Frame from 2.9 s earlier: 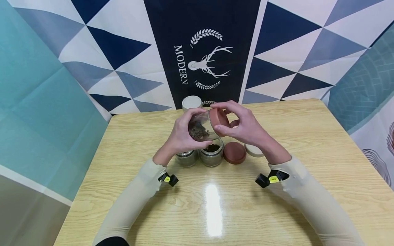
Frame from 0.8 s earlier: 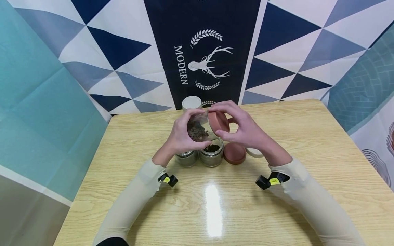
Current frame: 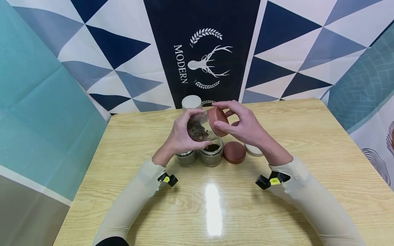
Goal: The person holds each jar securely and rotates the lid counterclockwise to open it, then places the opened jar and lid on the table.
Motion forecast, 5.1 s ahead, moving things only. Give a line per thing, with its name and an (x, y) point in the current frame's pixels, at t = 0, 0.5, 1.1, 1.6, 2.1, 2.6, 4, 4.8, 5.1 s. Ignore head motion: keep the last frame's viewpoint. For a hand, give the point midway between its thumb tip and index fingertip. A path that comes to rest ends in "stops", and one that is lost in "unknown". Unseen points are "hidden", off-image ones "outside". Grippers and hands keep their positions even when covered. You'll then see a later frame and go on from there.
reddish-brown lid: (219, 121) (218, 121) (218, 122) (218, 121) (218, 121) (219, 124) (243, 124) (270, 122) (271, 123)
right hand: (222, 113) (220, 116) (220, 119) (221, 110) (219, 117) (220, 123) (245, 123) (272, 121) (272, 121)

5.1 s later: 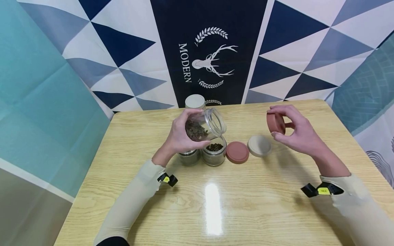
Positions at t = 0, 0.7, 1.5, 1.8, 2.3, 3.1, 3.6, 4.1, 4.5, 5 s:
reddish-brown lid: (276, 124) (276, 127) (284, 126) (283, 127) (281, 130) (279, 139) (280, 141) stops
right hand: (277, 122) (273, 129) (281, 128) (280, 129) (279, 131) (279, 139) (279, 142) (278, 143) (279, 142) (280, 140)

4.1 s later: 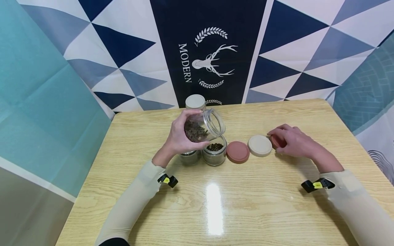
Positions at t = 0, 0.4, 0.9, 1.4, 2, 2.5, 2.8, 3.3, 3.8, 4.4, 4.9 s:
glass jar of tea leaves: (204, 126) (204, 126) (203, 124) (196, 123) (180, 121) (167, 121) (164, 120) (159, 121) (155, 122) (155, 123) (158, 130)
left hand: (210, 128) (210, 127) (210, 124) (203, 124) (186, 121) (173, 121) (171, 121) (163, 121) (162, 117) (161, 120) (164, 126)

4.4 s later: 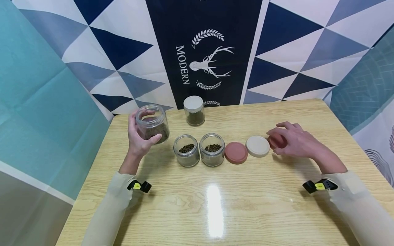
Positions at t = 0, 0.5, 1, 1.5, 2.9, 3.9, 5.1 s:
glass jar of tea leaves: (153, 124) (156, 131) (158, 138) (161, 144) (162, 147) stops
left hand: (159, 121) (162, 128) (164, 136) (167, 142) (166, 137) stops
right hand: (278, 143) (278, 143) (275, 142) (274, 142) (273, 138) (266, 120) (228, 108)

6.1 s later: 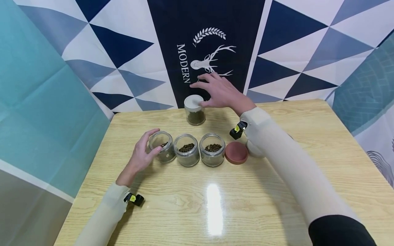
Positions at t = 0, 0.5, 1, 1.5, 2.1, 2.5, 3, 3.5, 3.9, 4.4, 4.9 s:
glass jar with white lid: (195, 110) (195, 110) (195, 110) (196, 115) (197, 117) (198, 117) (198, 113) (199, 107) (198, 105) (195, 103) (195, 102)
right hand: (202, 96) (196, 103) (193, 108) (193, 111) (195, 114) (195, 114) (196, 109) (199, 104) (199, 102) (200, 100) (200, 99)

